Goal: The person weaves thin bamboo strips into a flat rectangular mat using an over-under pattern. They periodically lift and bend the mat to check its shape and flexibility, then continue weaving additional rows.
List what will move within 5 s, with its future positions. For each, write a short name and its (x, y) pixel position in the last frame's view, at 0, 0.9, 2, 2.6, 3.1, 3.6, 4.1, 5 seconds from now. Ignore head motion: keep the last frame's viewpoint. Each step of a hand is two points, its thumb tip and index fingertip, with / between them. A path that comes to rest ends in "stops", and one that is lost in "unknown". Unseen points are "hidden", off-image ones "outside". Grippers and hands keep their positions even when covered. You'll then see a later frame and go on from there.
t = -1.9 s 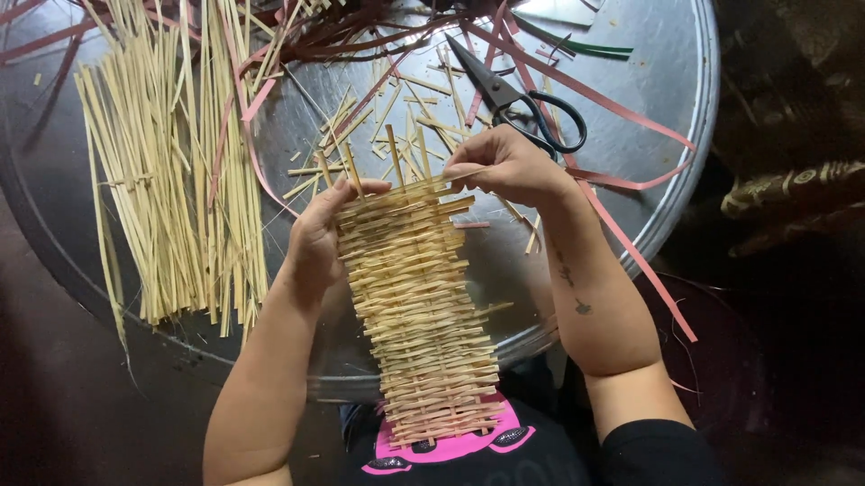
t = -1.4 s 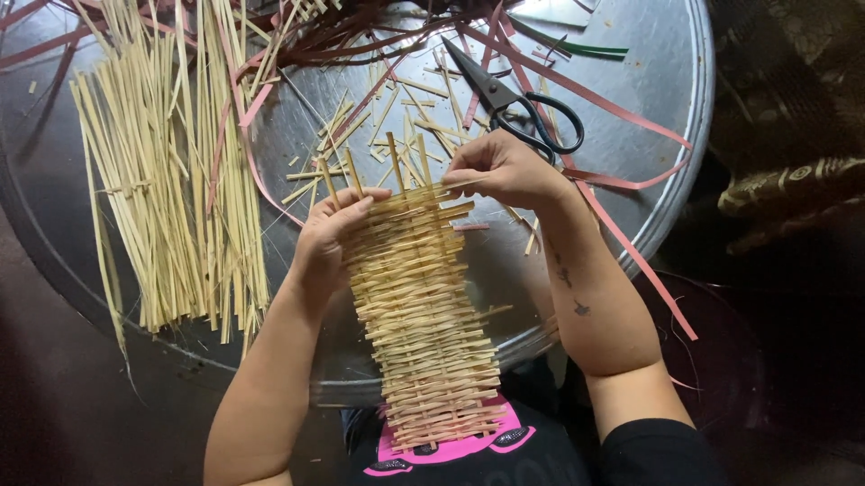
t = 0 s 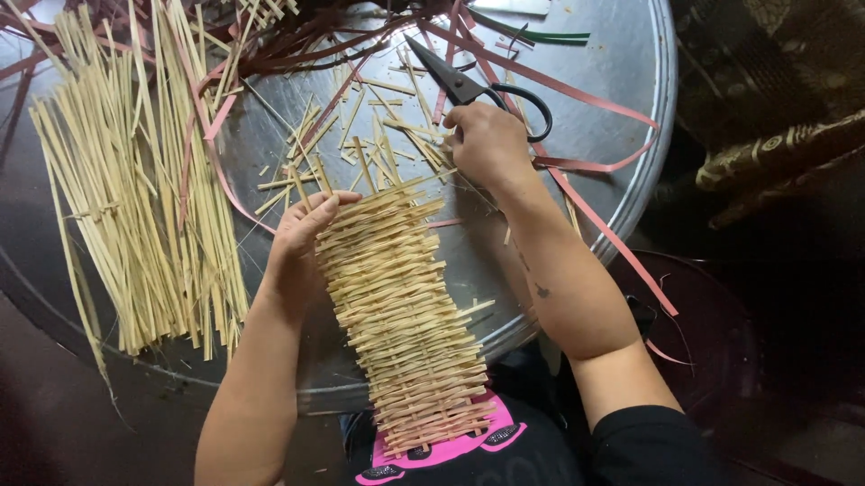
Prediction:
short bamboo strip: (422, 135) (414, 110) (395, 136) (390, 139) (385, 168) (377, 175) stops
left hand: (329, 197)/(346, 193) (338, 193)/(352, 188) (352, 207)/(354, 192) (352, 210)/(354, 194) (355, 210)/(357, 195) (351, 208)/(355, 188) (347, 208)/(344, 170) (342, 209)/(347, 177)
right hand: (454, 134)/(446, 125) (451, 137)/(437, 126) (422, 143)/(421, 144) (420, 150)/(409, 147) (413, 162)/(404, 159) (407, 165)/(398, 165) (409, 157)/(403, 155) (407, 164)/(402, 159)

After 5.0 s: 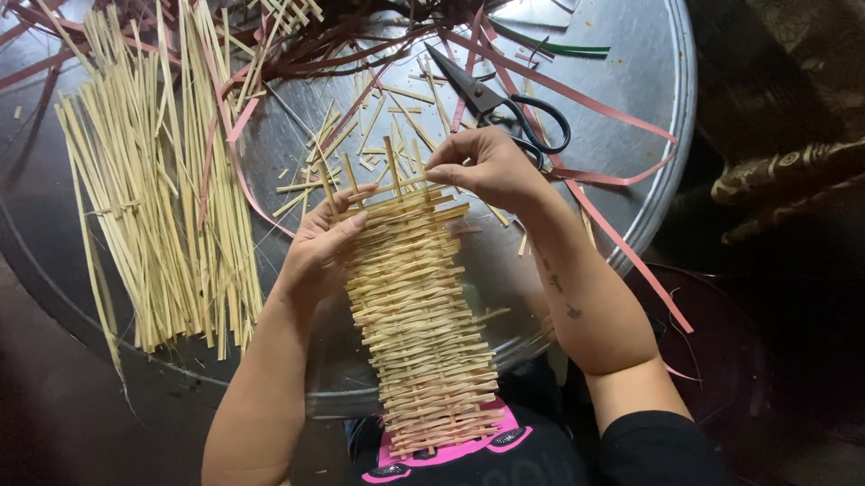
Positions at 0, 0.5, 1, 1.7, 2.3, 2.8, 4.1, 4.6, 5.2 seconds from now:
short bamboo strip: (395, 185) (396, 187) (386, 190) (382, 188) (384, 192) (378, 191) (394, 187) stops
left hand: (360, 215)/(366, 184) (357, 215)/(366, 190) (333, 192)/(339, 192) (351, 196)/(342, 195) (350, 198)/(341, 194) (331, 206)/(340, 182) (357, 224)/(359, 176) (357, 224)/(362, 186) (353, 219)/(360, 190)
right hand: (427, 173)/(422, 168) (433, 174)/(430, 172) (426, 181)/(428, 180) (424, 182)/(427, 179) (426, 183)/(430, 182) (424, 183)/(427, 183) (439, 178)/(440, 178) stops

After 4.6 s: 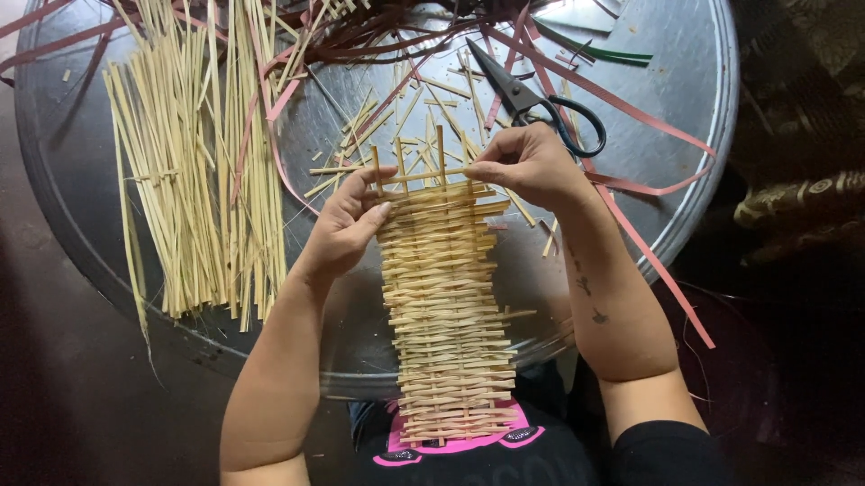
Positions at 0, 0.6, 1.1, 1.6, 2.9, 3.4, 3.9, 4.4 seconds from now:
woven bamboo mat: (446, 316) (445, 316) (447, 318) (444, 315) (440, 313) (441, 315) (444, 298) (450, 300)
left hand: (387, 210)/(395, 173) (383, 204)/(392, 176) (383, 207)/(389, 184) (381, 178)/(384, 185) (380, 180)/(389, 191) (380, 185)/(388, 195) (370, 177)/(371, 170) (403, 207)/(399, 182)
right hand: (468, 170)/(471, 171) (470, 169)/(474, 174) (466, 170)/(474, 174) (460, 176)/(465, 176) (456, 178)/(459, 179) (460, 191)/(465, 191) (428, 170)/(419, 150) (428, 186)/(418, 172)

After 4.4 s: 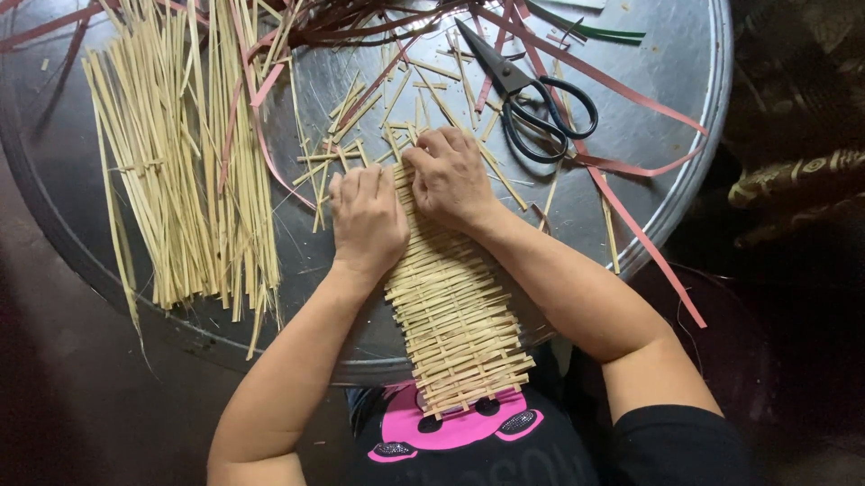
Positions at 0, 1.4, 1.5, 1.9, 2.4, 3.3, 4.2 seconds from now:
long bamboo strip: (495, 167) (467, 134) (466, 134) (483, 118) (492, 74) (522, 88) (488, 105)
left hand: (394, 194)/(389, 168) (332, 174)/(320, 165) (326, 174)/(322, 164) (316, 172)/(321, 152) (299, 144)/(278, 119) (352, 169)/(336, 181) (369, 170)/(351, 178)
right hand: (419, 172)/(409, 158) (467, 135)/(467, 128) (467, 135)/(462, 129) (474, 119)/(473, 98) (495, 95)/(490, 64) (537, 66)/(541, 43) (480, 88)/(474, 102)

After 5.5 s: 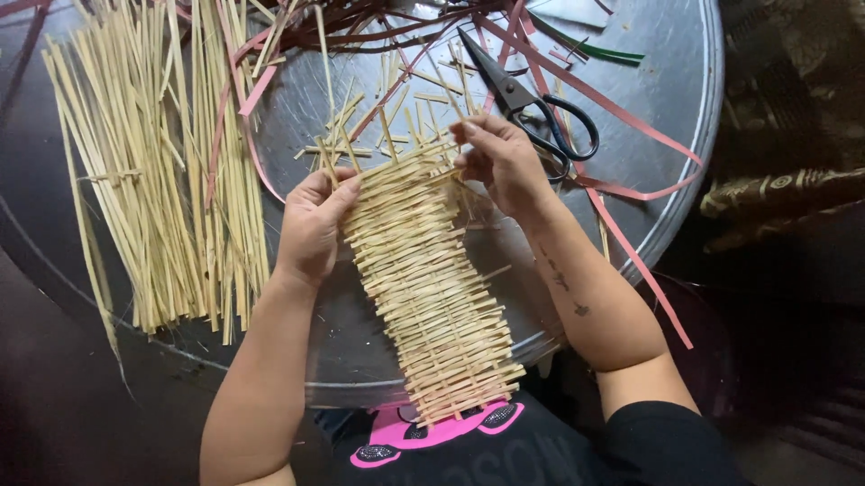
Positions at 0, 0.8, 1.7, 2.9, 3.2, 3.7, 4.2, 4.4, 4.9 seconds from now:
long bamboo strip: (462, 119) (545, 77) (519, 89) (489, 114) (480, 118) (471, 133) (446, 146) (418, 155) (396, 161)
left hand: (352, 183)/(349, 176) (353, 176)/(364, 169) (367, 197)/(367, 176) (369, 195)/(371, 177) (366, 191)/(367, 174) (366, 191)/(365, 170) (368, 196)/(368, 169) (372, 194)/(365, 157) (365, 192)/(350, 156)
right hand: (465, 123)/(456, 125) (505, 105)/(566, 46) (499, 105)/(490, 101) (498, 103)/(489, 99) (495, 112)/(494, 100) (486, 127)/(481, 116) (499, 115)/(461, 116) (465, 135)/(451, 125) (456, 145)/(438, 149)

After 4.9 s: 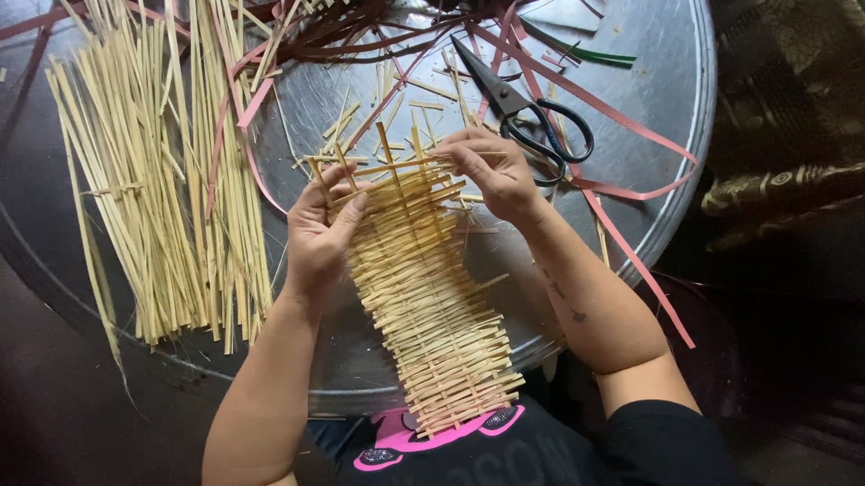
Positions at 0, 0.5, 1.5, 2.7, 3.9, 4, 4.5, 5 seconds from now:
left hand: (363, 197)/(347, 163) (376, 199)/(363, 170) (371, 196)/(362, 163) (326, 183)/(356, 176) (330, 179)/(328, 178) (330, 180)/(326, 178) (324, 180)/(320, 173) (325, 185)/(326, 165)
right hand: (452, 149)/(434, 154) (476, 129)/(463, 133) (454, 142)/(454, 147) (465, 126)/(447, 134) (454, 137)/(448, 144) (454, 140)/(449, 145) (466, 124)/(459, 138) (462, 129)/(459, 142)

